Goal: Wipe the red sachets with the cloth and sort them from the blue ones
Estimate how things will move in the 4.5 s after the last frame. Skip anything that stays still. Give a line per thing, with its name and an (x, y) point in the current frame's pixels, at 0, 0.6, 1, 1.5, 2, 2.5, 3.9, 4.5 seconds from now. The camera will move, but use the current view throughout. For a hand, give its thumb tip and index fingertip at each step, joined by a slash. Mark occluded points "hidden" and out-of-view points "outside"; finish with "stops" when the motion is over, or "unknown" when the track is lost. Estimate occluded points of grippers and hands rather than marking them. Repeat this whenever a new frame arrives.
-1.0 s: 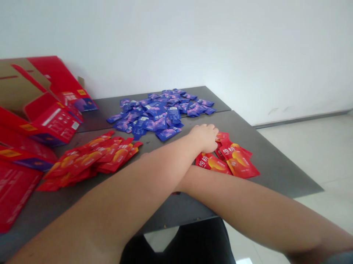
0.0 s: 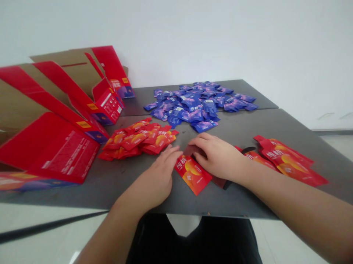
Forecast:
brown cloth: (217, 178) (201, 185) (203, 176) (208, 182) (202, 177) (205, 170) (209, 194) (209, 175)
red sachet: (193, 174) (182, 163) (188, 178) (183, 169) (187, 174) (188, 177) (183, 169) (189, 176)
left hand: (166, 170)/(182, 155) (194, 195)/(182, 151) (196, 195)/(181, 151) (192, 196)/(184, 156) (194, 196)/(186, 154) (192, 192)/(183, 156) (192, 194)/(180, 154) (197, 189)/(181, 156)
right hand: (196, 150)/(189, 147) (195, 187)/(185, 189) (188, 167)/(184, 164) (196, 180)/(184, 177) (194, 176)/(186, 176) (195, 168)/(185, 163) (198, 193)/(186, 198) (190, 162)/(185, 160)

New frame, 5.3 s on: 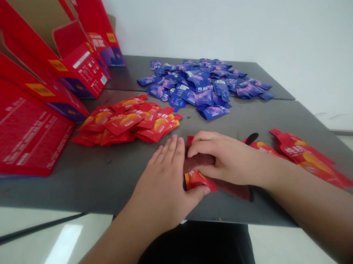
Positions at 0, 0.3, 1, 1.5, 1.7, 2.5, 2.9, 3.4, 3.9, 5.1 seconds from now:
brown cloth: (215, 172) (215, 155) (222, 174) (223, 165) (224, 195) (216, 157) (222, 147) (230, 157) (214, 179) (208, 176)
red sachet: (197, 175) (197, 166) (198, 173) (198, 171) (193, 162) (199, 166) (193, 147) (191, 162) (189, 166) (190, 157)
left hand: (204, 186)/(185, 141) (206, 193)/(187, 140) (206, 193)/(188, 144) (208, 194)/(186, 142) (203, 191)/(187, 143) (212, 201)/(190, 141) (195, 172)/(200, 152) (198, 186)/(180, 128) (198, 186)/(185, 135) (200, 189)/(184, 138)
right hand: (199, 165)/(190, 161) (197, 138)/(193, 133) (203, 162)/(196, 160) (206, 161)/(197, 151) (219, 193)/(202, 199) (201, 137)/(196, 131) (211, 124)/(210, 119) (209, 145)/(204, 129) (196, 168)/(190, 165) (191, 173)/(187, 170)

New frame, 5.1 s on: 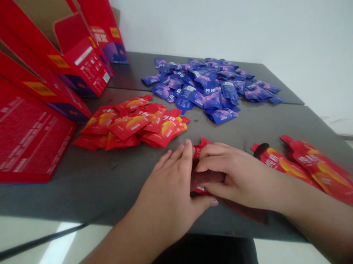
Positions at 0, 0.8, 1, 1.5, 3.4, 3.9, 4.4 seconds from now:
brown cloth: (221, 188) (226, 207) (218, 188) (228, 166) hidden hidden hidden
red sachet: (324, 172) (324, 172) (324, 172) (324, 172) (328, 167) (326, 156) (348, 146)
left hand: (210, 199)/(193, 144) (209, 198)/(191, 143) (210, 197)/(190, 143) (223, 199)/(215, 174) (325, 175)/(319, 157) (327, 151)/(322, 149) (300, 131)/(318, 140)
right hand: (202, 183)/(198, 179) (211, 203)/(200, 207) (204, 183)/(196, 180) (210, 139)/(207, 134) unknown

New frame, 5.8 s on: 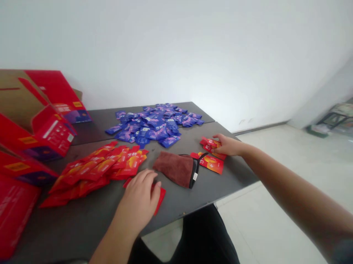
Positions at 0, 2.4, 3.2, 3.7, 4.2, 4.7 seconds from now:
brown cloth: (176, 168) (176, 168) (176, 168) (178, 174) (178, 198) (175, 177)
red sachet: (154, 197) (152, 199) (160, 190) (160, 188) (157, 182) (162, 187)
left hand: (158, 182)/(158, 175) (151, 194)/(144, 162) (169, 191)/(152, 171) (170, 207)/(147, 172) (170, 207)/(151, 167) (171, 206)/(150, 172)
right hand: (212, 152)/(213, 138) (212, 151)/(218, 139) (211, 154)/(212, 140) (167, 165)/(161, 161) (168, 197)/(156, 202) (166, 164)/(155, 163)

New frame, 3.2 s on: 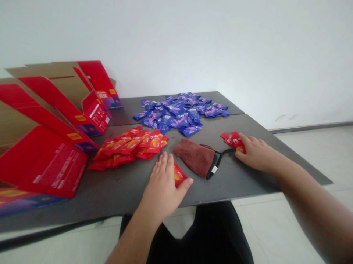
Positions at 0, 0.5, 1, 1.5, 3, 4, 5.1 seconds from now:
brown cloth: (196, 157) (196, 163) (195, 186) (193, 165) (197, 183) stops
red sachet: (178, 175) (178, 173) (176, 167) (180, 173) (176, 173) (175, 166) (176, 166)
left hand: (187, 177)/(171, 156) (186, 192)/(167, 156) (186, 192)/(171, 152) (188, 192)/(169, 157) (185, 189)/(171, 156) (184, 187)/(169, 156) (183, 187)/(172, 158)
right hand: (236, 149)/(239, 133) (186, 152)/(180, 148) (185, 182)/(174, 184) (186, 151)/(174, 149) (178, 179)/(177, 178) (184, 183)/(180, 182) (185, 184)/(181, 182)

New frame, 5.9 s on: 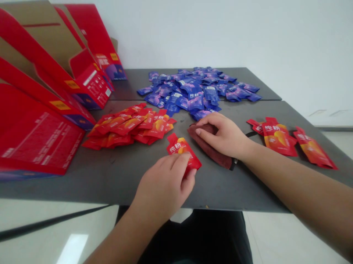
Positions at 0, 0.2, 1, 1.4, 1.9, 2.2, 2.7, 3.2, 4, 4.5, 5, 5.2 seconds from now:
brown cloth: (212, 150) (212, 149) (213, 152) (213, 145) (217, 152) (213, 176) (218, 169) (223, 183) (215, 155) (198, 159) (209, 145) (207, 170)
red sachet: (184, 153) (182, 151) (184, 154) (183, 148) (189, 168) (187, 178) (189, 173) (193, 178) (198, 169) (196, 173) (198, 169) (193, 165)
left hand: (190, 170)/(189, 161) (187, 166)/(187, 150) (196, 172)/(184, 157) (176, 154)/(176, 143) (193, 189)/(189, 150) (204, 193)/(185, 158) (189, 203)/(187, 154) (200, 193)/(195, 150) (204, 193)/(191, 149) (205, 193)/(185, 142) (204, 192)/(190, 149) (199, 188)/(186, 146)
right hand: (198, 132)/(197, 128) (199, 131)/(198, 128) (198, 136)/(195, 131) (204, 125)/(204, 117) (203, 136)/(200, 125) (196, 172)/(188, 169) (198, 148)/(196, 148) (199, 174)/(192, 171) (202, 141)/(201, 139) (197, 166)/(195, 158) (204, 145)/(200, 141) (205, 175)/(190, 171)

